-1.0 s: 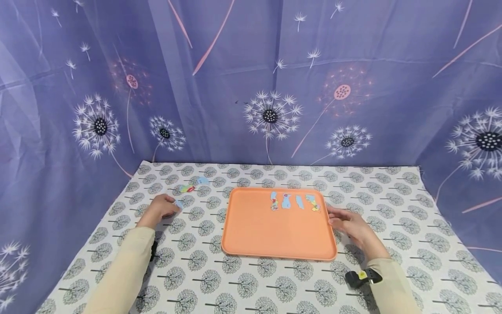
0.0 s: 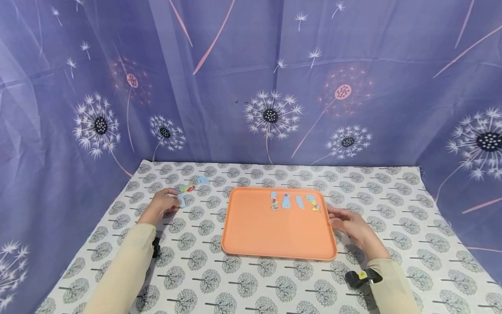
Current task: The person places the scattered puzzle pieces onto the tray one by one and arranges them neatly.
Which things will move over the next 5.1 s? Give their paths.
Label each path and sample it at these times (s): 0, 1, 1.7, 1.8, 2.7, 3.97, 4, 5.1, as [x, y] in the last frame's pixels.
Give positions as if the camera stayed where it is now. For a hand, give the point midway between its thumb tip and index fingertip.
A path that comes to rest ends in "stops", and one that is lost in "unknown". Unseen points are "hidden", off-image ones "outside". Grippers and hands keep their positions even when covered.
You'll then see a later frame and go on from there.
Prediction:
blue puzzle piece with yellow patch: [181, 200] [229, 187] [254, 188] [257, 188] [265, 198] stops
left hand: [181, 199] [230, 185] [254, 185] [257, 185] [266, 197] [255, 189] [253, 188] [186, 186]

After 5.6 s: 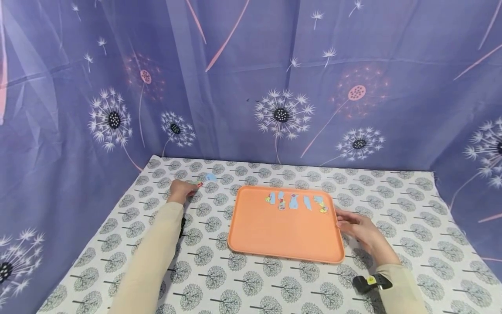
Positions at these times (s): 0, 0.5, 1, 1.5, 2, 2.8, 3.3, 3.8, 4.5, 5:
green and red puzzle piece: [198, 185] [200, 184] [196, 180] [197, 179] [211, 178] [248, 189] [258, 194] stops
left hand: [194, 185] [193, 182] [198, 181] [196, 176] [210, 176] [247, 185] [258, 191] [259, 194] [259, 195] [250, 187]

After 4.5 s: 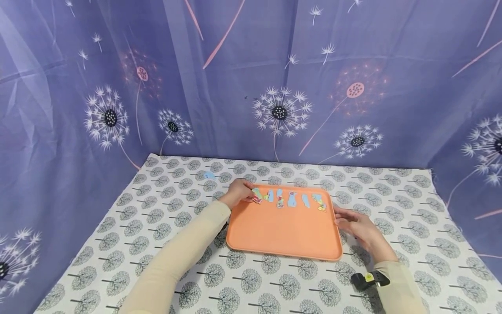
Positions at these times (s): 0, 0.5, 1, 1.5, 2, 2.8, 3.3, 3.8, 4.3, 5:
light blue puzzle piece: [209, 175] [209, 175] [208, 175] [208, 174] [209, 174] [212, 173] [225, 174] [234, 181] [244, 190] [246, 194]
left hand: [257, 193] [248, 185] [213, 172] [210, 175] [212, 176] [212, 171] [224, 172] [234, 179] [244, 187] [246, 191]

